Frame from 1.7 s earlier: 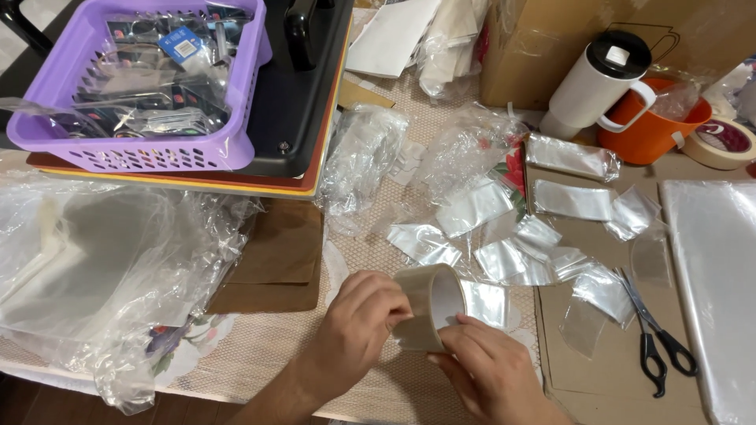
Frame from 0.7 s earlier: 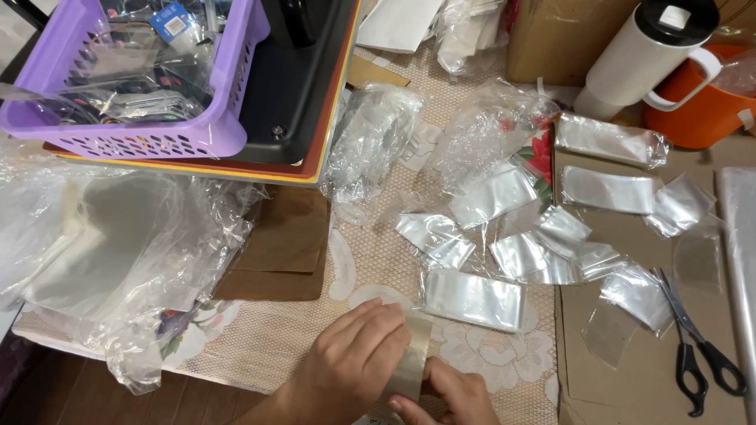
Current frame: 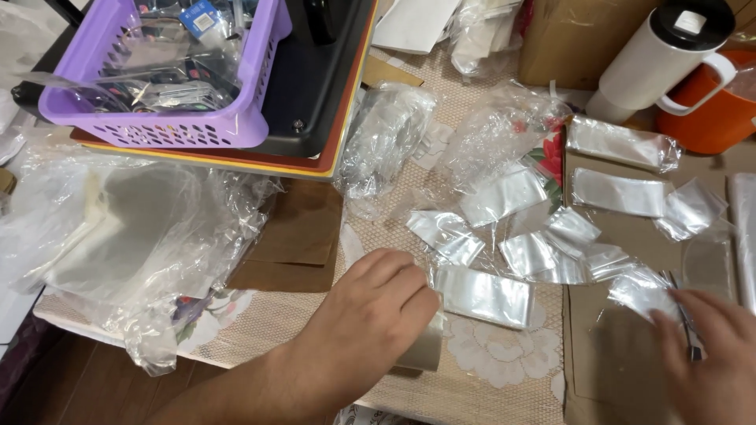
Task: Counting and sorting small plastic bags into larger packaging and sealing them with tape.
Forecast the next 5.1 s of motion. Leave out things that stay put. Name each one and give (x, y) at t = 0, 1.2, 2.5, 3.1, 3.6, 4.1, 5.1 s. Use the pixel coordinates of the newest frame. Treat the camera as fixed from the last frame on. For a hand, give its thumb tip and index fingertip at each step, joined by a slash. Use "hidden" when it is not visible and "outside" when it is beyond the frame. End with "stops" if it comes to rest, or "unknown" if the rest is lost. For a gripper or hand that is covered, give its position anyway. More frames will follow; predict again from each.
roll of clear packing tape: (422, 342) (418, 333) (416, 332) (415, 329) (416, 326) stops
black-handled scissors: (685, 321) outside (466, 394) (467, 360) (477, 334) (480, 332) (447, 352)
left hand: (412, 294)/(416, 316) (443, 288)/(421, 294) (439, 283)/(420, 290) (439, 275)/(422, 282) (440, 272)/(422, 281) (441, 272)/(418, 280) (198, 131)/(179, 134)
right hand: (658, 308)/(673, 289) (754, 394)/outside (508, 369)/(471, 307) (513, 359)/(473, 308) (516, 349)/(472, 305) (513, 348)/(475, 306) (506, 348)/(470, 311)

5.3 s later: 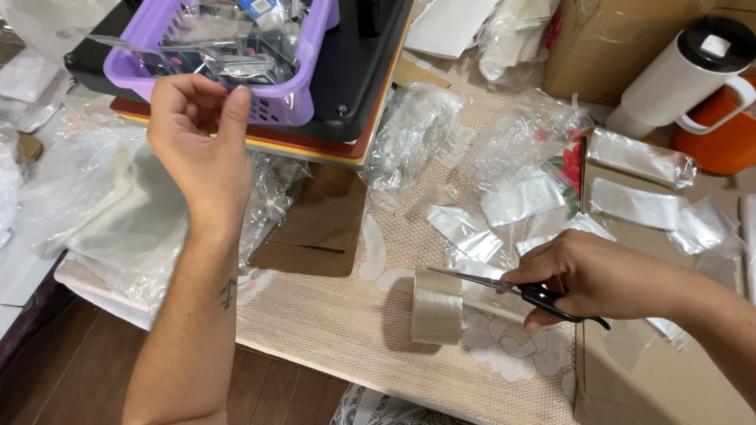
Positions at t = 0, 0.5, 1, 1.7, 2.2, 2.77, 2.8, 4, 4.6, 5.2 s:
roll of clear packing tape: (437, 306) (437, 306) (436, 304) (428, 293) (424, 298) (422, 300) (422, 300) (428, 293) stops
black-handled scissors: (522, 292) (522, 286) (511, 276) (547, 239) (512, 295) (500, 299) (500, 299) (507, 301) stops
left hand: (243, 85)/(220, 95) (394, 267)/(376, 219) (451, 276)/(447, 268) (456, 273)/(444, 267) (452, 262)/(444, 260) (453, 262)/(443, 261) (453, 262)/(442, 261) (447, 258)/(438, 259) (443, 259)/(437, 260) (434, 253)/(436, 252)
right hand: (525, 337)/(493, 302) (525, 328)/(493, 293) (527, 291)/(503, 264) (571, 267)/(553, 215) (515, 353)/(504, 286) (498, 355)/(492, 294) (499, 355)/(493, 295) (508, 354)/(501, 305) (515, 347)/(498, 300) (515, 348)/(498, 299)

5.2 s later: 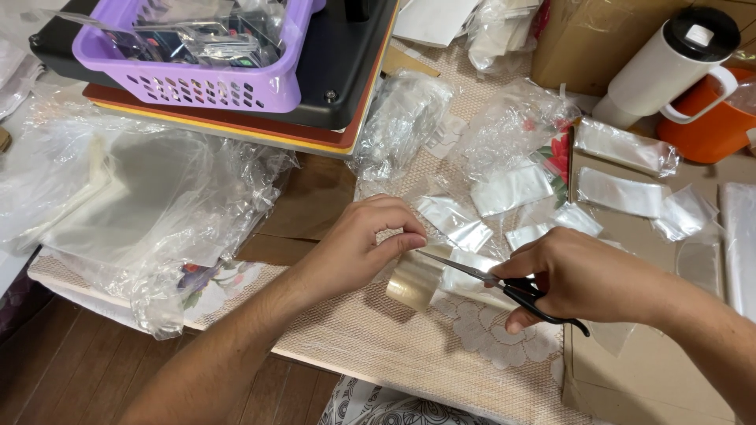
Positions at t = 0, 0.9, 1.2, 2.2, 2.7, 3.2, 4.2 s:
roll of clear packing tape: (417, 279) (413, 278) (413, 278) (413, 278) (413, 278) (413, 278) (433, 276)
black-handled scissors: (501, 284) (506, 251) (531, 272) (575, 313) (597, 333) stops
thin strip of clear tape: hidden (431, 213) (442, 209) (435, 192) (412, 183) (413, 179) (418, 186)
left hand: (426, 241)/(428, 241) (412, 259)/(431, 218) (411, 261)/(440, 218) (414, 253)/(429, 196) (399, 245)/(404, 185) (408, 248)/(407, 179) (429, 261)/(412, 194)
right hand: (506, 334)/(488, 287) (520, 285)/(505, 242) (551, 311)/(546, 258) (505, 300)/(511, 282) (428, 254)/(434, 246) (424, 255)/(426, 254) (435, 299)/(458, 248)

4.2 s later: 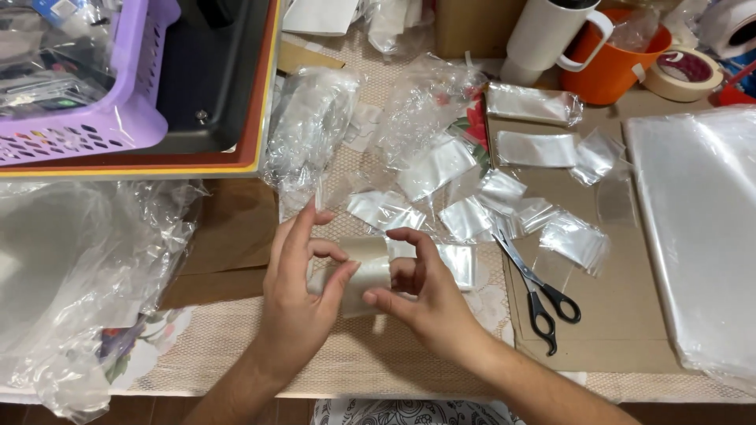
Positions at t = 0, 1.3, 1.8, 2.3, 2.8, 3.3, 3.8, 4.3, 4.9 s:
roll of clear packing tape: (365, 276) (407, 106) stops
stack of small clear plastic bags: (449, 267) (449, 267) (449, 267) (449, 267) (449, 267) (427, 261) (425, 277) (425, 280) (430, 252)
thin strip of clear tape: (319, 191) (446, 251) (455, 277) (458, 277) (459, 277) (425, 285) (421, 301) (420, 247) (415, 242)
left hand: (351, 264)/(312, 202) (434, 302)/(443, 256) (454, 296)/(450, 273) (451, 295)/(445, 294) (451, 297)/(446, 294) (393, 290)/(389, 251) (398, 296)/(385, 263) (376, 251)/(363, 214) (386, 279)/(409, 211)
right hand: (369, 299)/(385, 241) (449, 254)/(445, 250) (465, 289)/(463, 280) (468, 266)/(472, 275) (471, 267)/(479, 274) (456, 298)/(474, 214) (445, 309)/(463, 237) (462, 246)/(505, 188) (474, 227)/(620, 107)

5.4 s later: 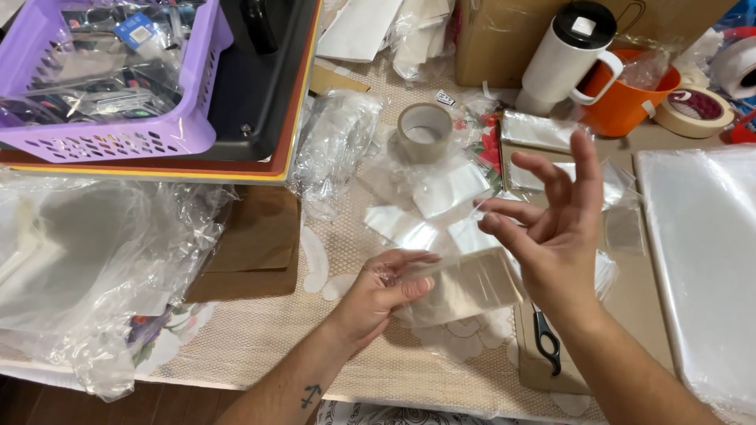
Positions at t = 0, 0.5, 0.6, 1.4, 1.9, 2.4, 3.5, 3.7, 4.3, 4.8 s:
stack of small clear plastic bags: (458, 287) (439, 284) (438, 285) (444, 291) (443, 288) (435, 284) (404, 254) (402, 248) (415, 263) (433, 269)
thin strip of clear tape: (458, 234) (447, 257) (444, 257) hidden hidden hidden hidden hidden hidden hidden
left hand: (428, 283)/(432, 258) (412, 274)/(411, 263) (408, 274)/(406, 259) (412, 291)/(417, 276) (411, 281)/(420, 263) (383, 249)/(395, 228) (427, 258)/(388, 230) (421, 252)/(396, 228) (365, 227)/(403, 217) (410, 252)/(401, 234)
right hand: (489, 221)/(579, 136) (487, 260)/(524, 187) (486, 266)/(527, 183) (474, 307)/(565, 255) (477, 288)/(534, 199) (475, 277)/(520, 206) (437, 271)/(476, 216) (430, 273)/(464, 229) (421, 301)/(447, 251) (472, 280)/(503, 215)

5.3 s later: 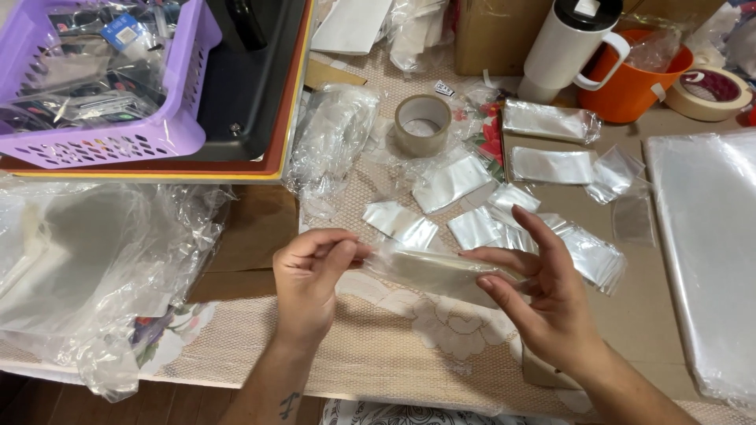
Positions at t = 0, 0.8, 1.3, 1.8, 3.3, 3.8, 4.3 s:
stack of small clear plastic bags: (437, 273) (449, 273) (452, 271) (446, 289) (429, 251) (431, 243) (432, 229)
left hand: (352, 245)/(356, 237) (400, 271)/(392, 259) (390, 261)/(393, 255) (376, 242)/(372, 237) (428, 261)/(432, 225) (439, 247)/(436, 198) (444, 252)/(432, 195)
right hand: (487, 284)/(517, 210) (496, 295)/(533, 256) (501, 299)/(519, 283) (515, 329)/(508, 323) (464, 249)/(504, 189) (463, 239)/(513, 188) (503, 247)/(503, 242)

